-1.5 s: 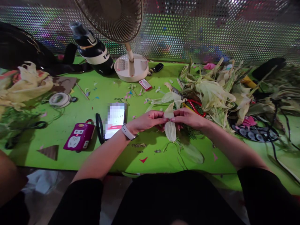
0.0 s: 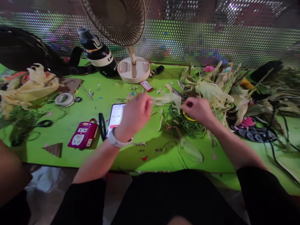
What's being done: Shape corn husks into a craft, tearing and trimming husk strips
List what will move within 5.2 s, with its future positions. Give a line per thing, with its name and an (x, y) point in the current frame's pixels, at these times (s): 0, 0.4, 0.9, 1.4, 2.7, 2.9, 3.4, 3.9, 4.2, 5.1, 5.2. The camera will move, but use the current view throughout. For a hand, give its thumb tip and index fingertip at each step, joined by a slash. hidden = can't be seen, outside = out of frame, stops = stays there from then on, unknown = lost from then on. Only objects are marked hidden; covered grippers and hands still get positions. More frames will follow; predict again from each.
pale corn husk piece: (150, 105) (140, 97) (164, 119) (172, 108) (174, 108) (172, 107) (172, 129) (167, 125) (173, 110) (165, 115) (165, 114)
left hand: (151, 103)/(151, 105) (143, 98)/(142, 100) (165, 119)/(163, 118) (167, 121)/(166, 117) (169, 121)/(167, 116) (167, 120)/(165, 115) (171, 135)/(168, 129) (164, 124)/(161, 120) (147, 108)/(144, 108) (162, 116)/(161, 113) (161, 115)/(160, 113)
right hand: (184, 106)/(188, 110) (183, 106)/(186, 109) (168, 114)/(168, 115) (174, 104)/(175, 106) (171, 110)/(172, 111) (178, 103)/(177, 100) (168, 135)/(169, 128) (170, 123)/(171, 126) (176, 110)/(178, 114) (167, 116)/(169, 119) (169, 115)/(170, 118)

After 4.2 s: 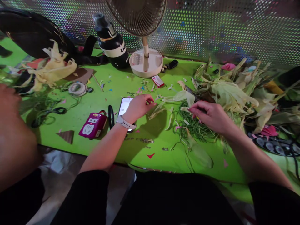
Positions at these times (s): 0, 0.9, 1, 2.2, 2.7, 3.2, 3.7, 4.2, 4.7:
pale corn husk piece: (186, 109) (176, 114) (177, 112) (178, 114) (185, 106) (181, 117) (183, 109) (181, 107) (180, 112)
left hand: (157, 104)/(153, 104) (173, 114)/(171, 110) (172, 113)/(171, 110) (173, 104)/(175, 103) (162, 99)/(168, 102) (176, 111)/(180, 124) (175, 113)/(177, 113) (177, 111)/(174, 110) (181, 115)/(174, 113)
right hand: (189, 110)/(190, 114) (180, 116)/(180, 119) (181, 114)/(181, 118) (182, 116)/(180, 118) (188, 107)/(185, 109) (188, 120)/(184, 120) (187, 108)/(185, 111) (185, 107)/(183, 110) (182, 110)/(182, 113)

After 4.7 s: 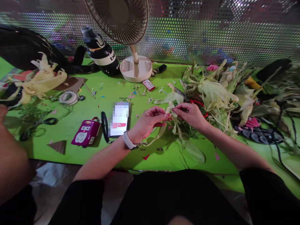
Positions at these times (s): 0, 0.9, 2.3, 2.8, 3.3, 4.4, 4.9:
pale corn husk piece: (170, 112) (168, 121) (174, 114) (168, 120) (164, 125) (169, 128) (170, 130)
left hand: (170, 115)/(164, 114) (172, 119)/(165, 122) (156, 104)/(153, 102) (154, 103)/(154, 104) (158, 104)/(156, 104) (170, 116)/(165, 114) (169, 116)/(168, 114)
right hand: (171, 111)/(173, 114) (170, 117)/(171, 120) (173, 113)/(176, 117) (167, 122)/(171, 126) (164, 128)/(167, 132) (169, 119)/(170, 122) (172, 118)/(169, 120)

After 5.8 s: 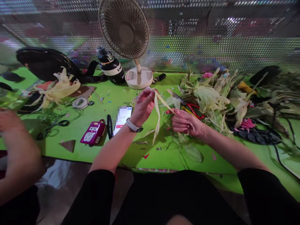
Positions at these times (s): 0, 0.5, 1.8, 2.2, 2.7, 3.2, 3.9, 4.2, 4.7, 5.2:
pale corn husk piece: (158, 105) (162, 106) (175, 105) (174, 105) (175, 104) (169, 100) (165, 102) (165, 103) (164, 102) (168, 104)
left hand: (153, 93)/(154, 93) (161, 94)/(160, 91) (171, 90)/(170, 90) (172, 89)/(170, 91) (175, 91)/(173, 93) (167, 87)/(164, 90) (158, 90)/(157, 91) (158, 92)/(157, 93) (157, 91)/(157, 92) (163, 95)/(161, 97)
right hand: (173, 113)/(169, 114) (178, 109)/(174, 101) (174, 106)/(177, 109) (172, 107)/(176, 108) (173, 108)/(178, 107) (171, 107)/(172, 112) (168, 110)/(169, 115) (169, 108)/(169, 114) (167, 111)/(170, 117) (168, 111)/(172, 114)

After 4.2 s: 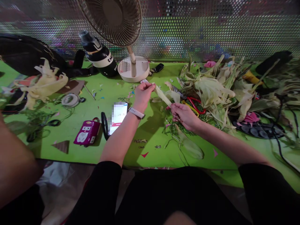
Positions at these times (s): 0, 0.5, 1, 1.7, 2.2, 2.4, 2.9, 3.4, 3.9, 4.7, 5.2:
pale corn husk piece: (164, 97) (163, 97) (167, 99) (167, 102) (170, 106) (173, 104) (169, 105) (165, 102) (174, 101) (177, 105) (178, 123)
broad pale green corn husk leaf: (192, 147) (192, 147) (192, 147) (192, 147) (192, 147) (192, 147) (192, 147) (189, 140) (180, 124) (174, 122) (189, 113)
left hand: (155, 85)/(154, 87) (155, 84)/(154, 85) (161, 88)/(159, 91) (173, 107)/(173, 107) (175, 111)/(175, 113) (176, 113)/(176, 115) (173, 110)/(170, 116) (168, 109)/(168, 113) (179, 107)/(180, 112) (179, 111)/(179, 117) (180, 118)/(179, 125)
right hand: (168, 104)/(168, 110) (166, 107)/(169, 113) (167, 107)/(171, 110) (166, 107)/(168, 111) (171, 102)/(169, 107) (168, 105)/(167, 107) (171, 102)/(170, 108) (179, 123)/(180, 124) (178, 113)/(181, 114) (179, 116)/(182, 119) (248, 70)/(247, 75)

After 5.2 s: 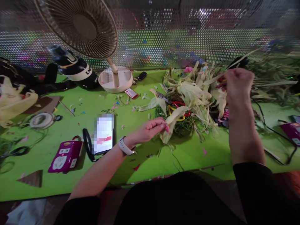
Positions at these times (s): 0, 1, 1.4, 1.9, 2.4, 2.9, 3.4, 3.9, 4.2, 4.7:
pale corn husk piece: (165, 130) (159, 111) (161, 112) (166, 124) (167, 121) (166, 129) (160, 116) (165, 120) (167, 123) (168, 121)
broad pale green corn husk leaf: (174, 119) (173, 144) stops
left hand: (166, 124)/(167, 132) (163, 116)/(163, 122) (164, 118)/(162, 125) (167, 128)/(167, 134) (166, 127)/(168, 122) (166, 121)/(164, 124) (161, 116)/(159, 118) (164, 123)/(167, 123) (164, 128)/(169, 127) (166, 127)/(170, 125)
right hand: (217, 75)/(217, 79) (168, 122)/(162, 121) (171, 122)/(166, 122) (166, 119)/(166, 121) (165, 117)/(167, 119) (168, 110)/(168, 108) (163, 121)/(161, 123) (170, 117)/(165, 120) (167, 116)/(166, 117) (165, 114)/(165, 117)

